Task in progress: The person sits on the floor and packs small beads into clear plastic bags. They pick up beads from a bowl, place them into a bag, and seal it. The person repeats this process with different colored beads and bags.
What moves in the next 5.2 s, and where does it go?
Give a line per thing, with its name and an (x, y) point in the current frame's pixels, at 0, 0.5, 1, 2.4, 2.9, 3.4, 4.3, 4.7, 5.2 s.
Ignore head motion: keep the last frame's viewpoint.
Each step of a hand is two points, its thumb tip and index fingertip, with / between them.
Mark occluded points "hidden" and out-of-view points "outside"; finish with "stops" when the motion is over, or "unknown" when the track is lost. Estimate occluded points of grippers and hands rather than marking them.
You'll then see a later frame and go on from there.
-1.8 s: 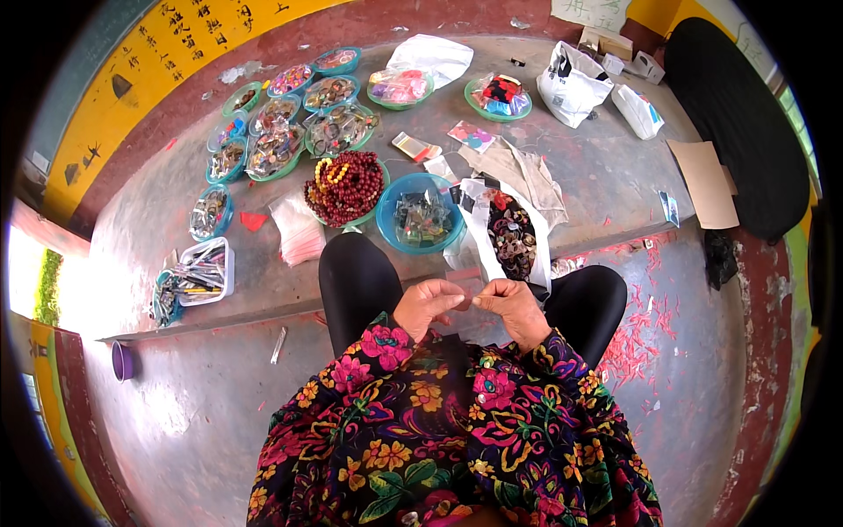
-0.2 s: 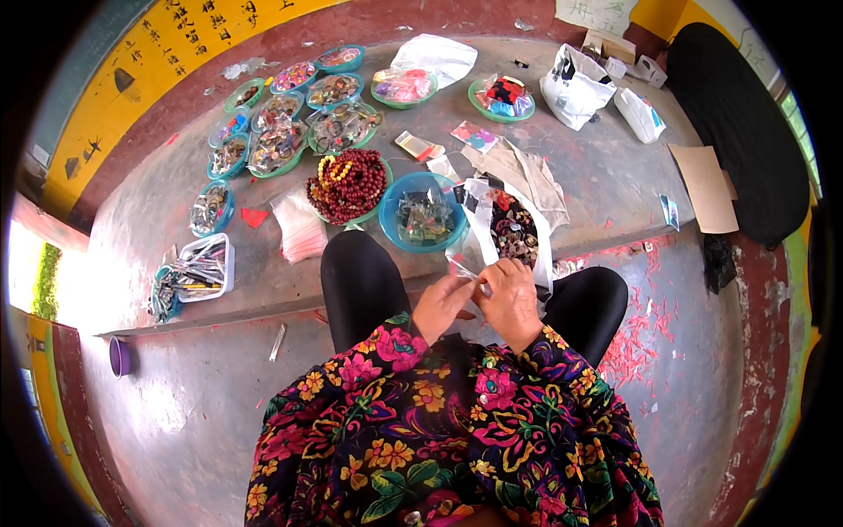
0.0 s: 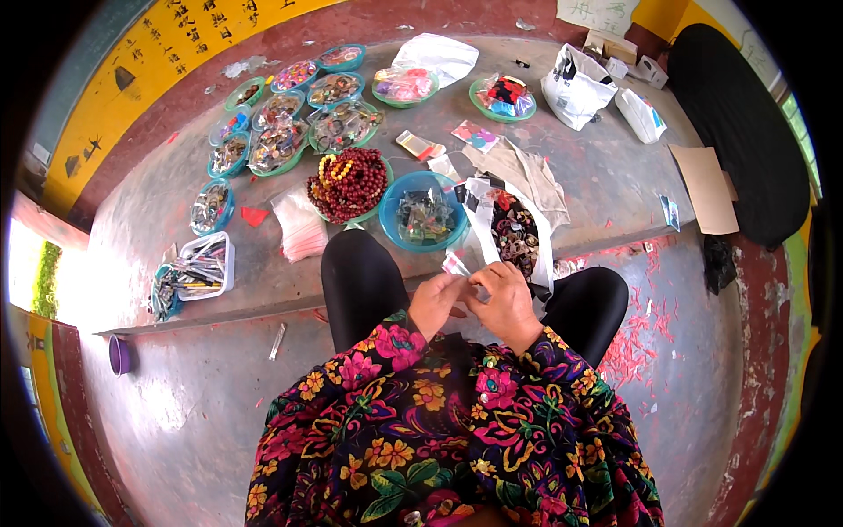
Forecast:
small clear plastic bag: (458, 271) (466, 279) (462, 284) (468, 288) (468, 298) (467, 297) (452, 288) stops
left hand: (461, 281)/(470, 282) (458, 282)/(463, 284) (458, 283)/(455, 269) (455, 290)/(458, 288) (455, 313)/(461, 310) (460, 315)/(465, 303) (446, 295)/(444, 288) (447, 297)/(446, 293) (448, 300)/(447, 297)
right hand: (473, 292)/(478, 282) (478, 290)/(477, 294) (478, 294)/(478, 297) (485, 292)/(482, 280) (474, 311)/(482, 307) (474, 315)/(480, 315) (513, 242)/(515, 238) (518, 248)/(521, 247) (523, 231)/(524, 231)

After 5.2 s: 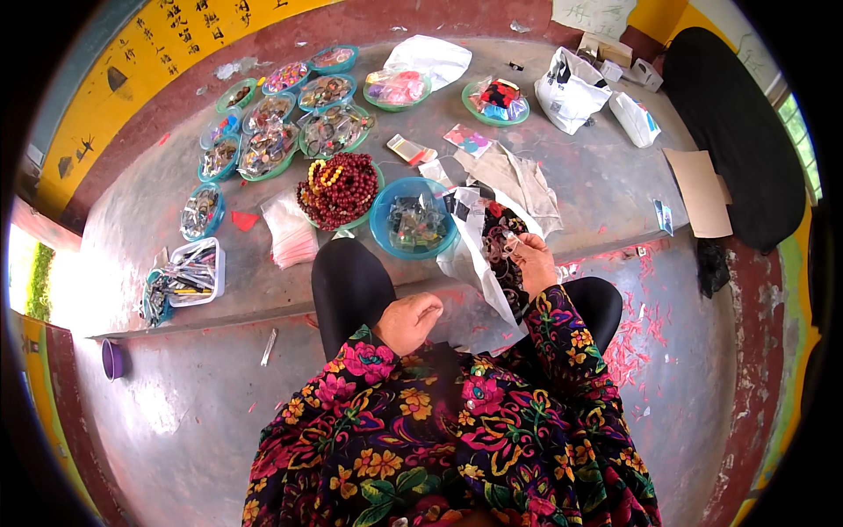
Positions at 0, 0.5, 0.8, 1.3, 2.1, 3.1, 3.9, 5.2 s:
pink hair tie with pearl beads: (511, 246) (505, 264) (505, 292) (480, 309) (474, 299) (457, 311) (467, 311) (443, 297)
left hand: (439, 312)/(438, 309) (435, 313)/(437, 308) (437, 313)/(436, 309) (438, 315)/(436, 311) (442, 320)/(443, 314) (447, 329)/(455, 321) (446, 329)/(458, 324) (444, 323)/(455, 315)
right hand: (515, 240)/(516, 240) (515, 259)/(508, 250) (503, 281)/(497, 272) (486, 295)/(476, 286) (471, 302)/(471, 300) (464, 310)/(452, 298) (472, 308)/(459, 303) (463, 307)/(466, 302)

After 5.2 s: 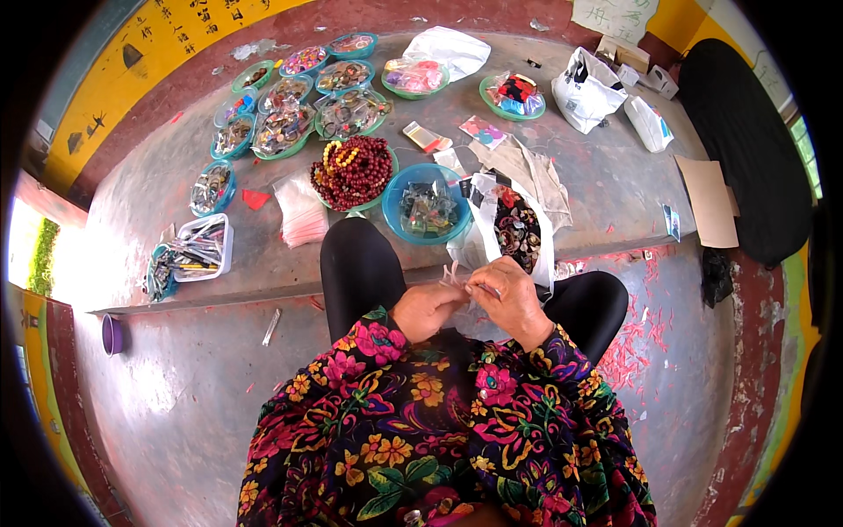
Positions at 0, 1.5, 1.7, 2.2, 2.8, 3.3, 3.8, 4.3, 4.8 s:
pink hair tie with pearl beads: (454, 278) (462, 266) (472, 271) (459, 262) (469, 269) (466, 272) (471, 277) (474, 282) (470, 287)
left hand: (453, 305)/(464, 298) (453, 295)/(463, 282) (451, 280)/(451, 266) (459, 279)/(470, 272) (467, 295)/(476, 278) (461, 290)/(469, 275) (464, 295)/(474, 279) stops
right hand: (474, 289)/(477, 284) (474, 293)/(470, 271) (479, 285)/(474, 263) (484, 277)/(475, 263) (480, 292)/(475, 288) (485, 265)/(486, 251) (484, 277)/(477, 266) (475, 286)/(478, 282) (477, 286)/(480, 286)

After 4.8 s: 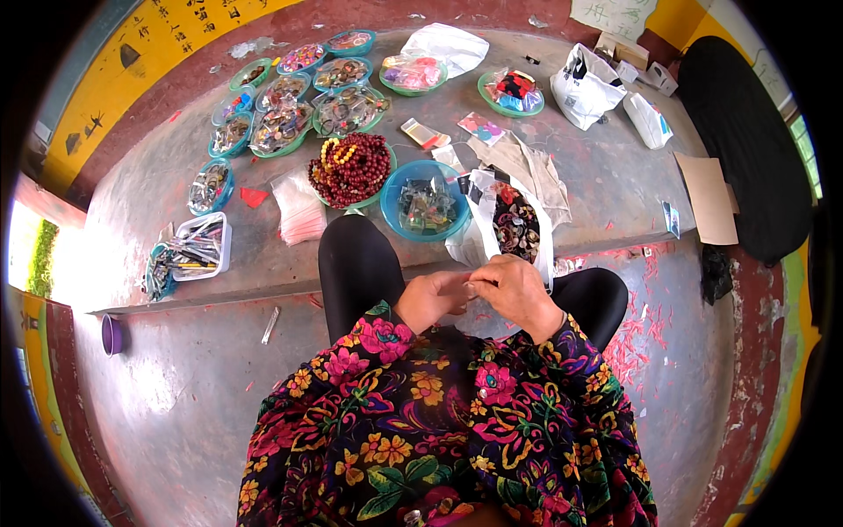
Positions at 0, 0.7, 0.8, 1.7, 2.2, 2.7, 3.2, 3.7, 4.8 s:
small clear plastic bag: (466, 290) (467, 290) (466, 290) (459, 281) (460, 282) (461, 282) (459, 283) (456, 282) (466, 265)
thin red adhesive backing strip: hidden hidden hidden hidden (456, 269) (453, 270) (454, 268) (455, 264) (472, 246)
left hand: (467, 293)/(472, 278) (466, 297)/(473, 281) (466, 297)/(474, 280) (463, 284)/(470, 271) (458, 288)/(469, 268) (457, 286)/(466, 272) (457, 286)/(467, 273) (452, 270)/(462, 265) (467, 277)/(473, 284)
right hand: (475, 284)/(479, 283) (476, 279)/(479, 280) (475, 283)/(478, 284) (474, 254)/(473, 250) (486, 279)/(476, 269) (484, 276)/(468, 269) (478, 280)/(468, 265) (467, 275)/(467, 273) (483, 261)/(480, 265)

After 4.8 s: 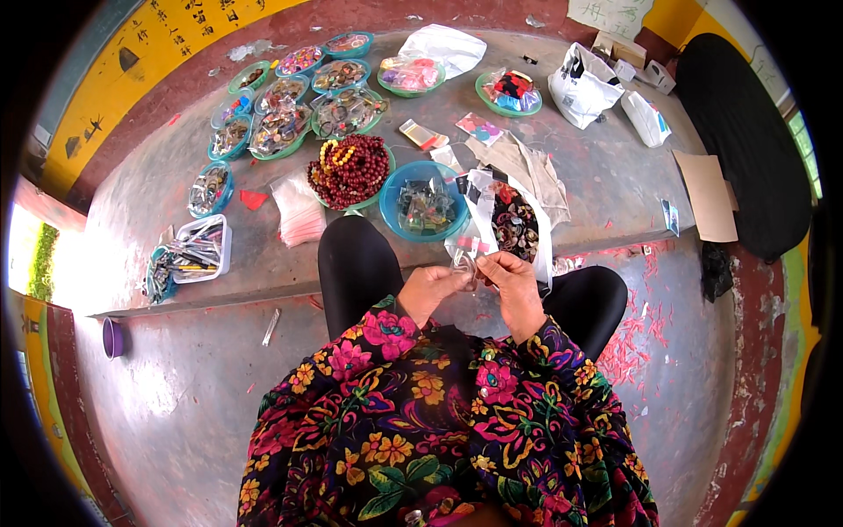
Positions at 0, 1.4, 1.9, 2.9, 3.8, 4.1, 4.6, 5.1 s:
small clear plastic bag: (465, 265) (462, 280) stops
pink hair tie with pearl beads: (465, 273) (462, 284) (462, 288) (463, 290) hidden hidden hidden hidden
thin red adhesive backing strip: (470, 245) (466, 263) (467, 266) (463, 268) hidden hidden hidden hidden
left hand: (466, 276)/(472, 283) (455, 271)/(463, 262) (454, 272)/(463, 267) (447, 272)/(456, 270) (460, 280)/(473, 273) (457, 283)/(468, 272) stops
right hand: (482, 260)/(478, 264) (475, 269)/(473, 267) (476, 272)/(475, 273) (479, 275)/(476, 276) (472, 276)/(468, 270) stops

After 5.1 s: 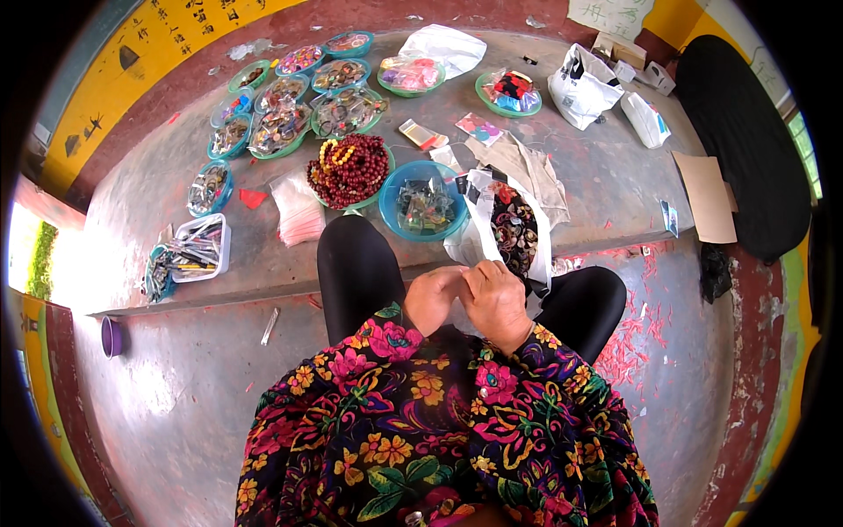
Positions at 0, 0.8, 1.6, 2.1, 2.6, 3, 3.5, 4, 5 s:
thin red adhesive backing strip: hidden hidden hidden hidden (468, 272) (468, 273) (537, 272) hidden hidden
left hand: (454, 284)/(465, 271) (455, 282)/(465, 268) (456, 281)/(465, 269) (456, 282)/(463, 270) (454, 278)/(461, 271) (458, 282)/(466, 271) (444, 270)/(454, 270) (436, 271)/(445, 270) (437, 274)/(447, 274)
right hand: (469, 282)/(470, 275) (469, 282)/(470, 272) (471, 279)/(475, 275) (469, 278)/(474, 277) (476, 279)/(478, 275) (474, 280)/(477, 277) (553, 273)/(552, 273) (650, 363)/(649, 363) (642, 301)/(641, 287)

